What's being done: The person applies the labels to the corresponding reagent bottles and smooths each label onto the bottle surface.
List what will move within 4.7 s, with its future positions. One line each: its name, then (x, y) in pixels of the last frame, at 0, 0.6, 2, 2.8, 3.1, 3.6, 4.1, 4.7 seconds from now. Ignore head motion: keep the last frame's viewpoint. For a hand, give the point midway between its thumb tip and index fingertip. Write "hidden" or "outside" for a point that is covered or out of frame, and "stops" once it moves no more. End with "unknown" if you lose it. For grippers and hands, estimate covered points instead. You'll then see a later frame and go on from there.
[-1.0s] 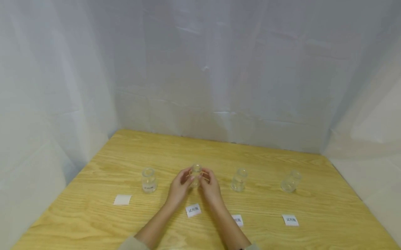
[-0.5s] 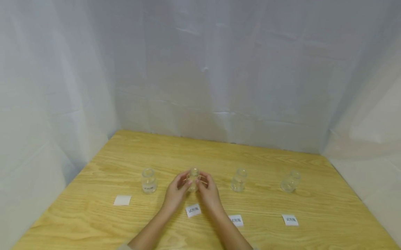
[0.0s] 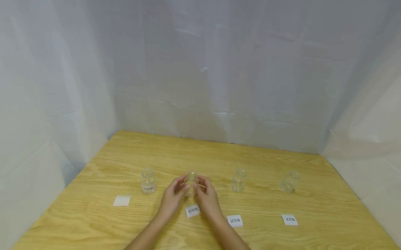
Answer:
left hand: (183, 179) (183, 179) (186, 208) (185, 207) (185, 207) (186, 206) (187, 199) (188, 201)
right hand: (191, 178) (191, 178) (192, 204) (192, 205) (192, 205) (192, 204) (194, 198) (196, 200)

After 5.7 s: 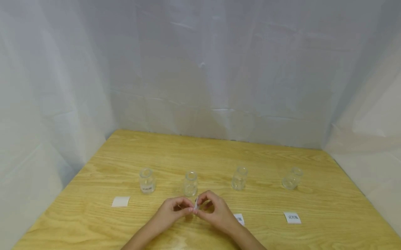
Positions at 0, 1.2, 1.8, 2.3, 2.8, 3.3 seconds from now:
blank label backing paper: hidden (194, 206) (190, 204) (188, 203) (182, 200) (174, 209)
left hand: (189, 206) (186, 202) (183, 200) (179, 198) (172, 195) (164, 201)
right hand: (191, 204) (194, 199) (196, 197) (197, 197) (199, 195) (199, 194)

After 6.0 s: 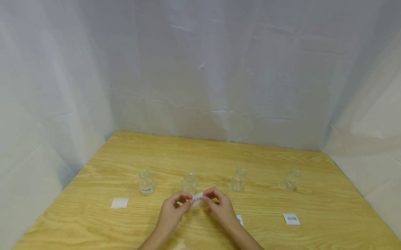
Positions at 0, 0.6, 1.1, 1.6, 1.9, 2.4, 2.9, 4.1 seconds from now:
white printed label: (197, 198) (194, 197) (191, 194) (191, 193) (191, 192) (190, 193) (190, 193) hidden
left hand: (188, 197) (184, 195) (180, 191) (180, 190) (180, 190) (181, 189) (181, 189) (184, 183)
right hand: (197, 193) (195, 194) (191, 192) (191, 190) (191, 190) (192, 189) (191, 189) (189, 183)

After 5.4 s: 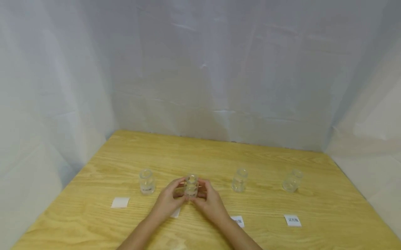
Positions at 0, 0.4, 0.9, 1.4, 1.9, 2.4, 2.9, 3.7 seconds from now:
right hand: (188, 187) (191, 187) (192, 185) (188, 187) (188, 187) (189, 187) (192, 185) (196, 183)

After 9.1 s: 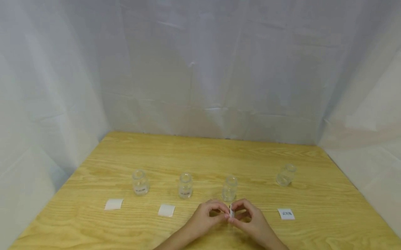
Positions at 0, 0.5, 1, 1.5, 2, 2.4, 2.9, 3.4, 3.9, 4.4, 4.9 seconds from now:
white printed label: (232, 212) (233, 210) (235, 208) (238, 202) (241, 199) (240, 200) (239, 201) (237, 204) (235, 206) (236, 203) (234, 202)
blank label backing paper: hidden (230, 212) (228, 209) (225, 204) (227, 219) (224, 223) (226, 226) stops
left hand: (223, 212) (221, 208) (218, 204) (214, 200) (215, 212) (211, 214) (213, 210) (231, 205) (231, 208) (226, 201) (222, 197)
right hand: (224, 210) (228, 206) (231, 203) (237, 198) (241, 196) (241, 196) (239, 197) (236, 199) (231, 203) (237, 196) (233, 198)

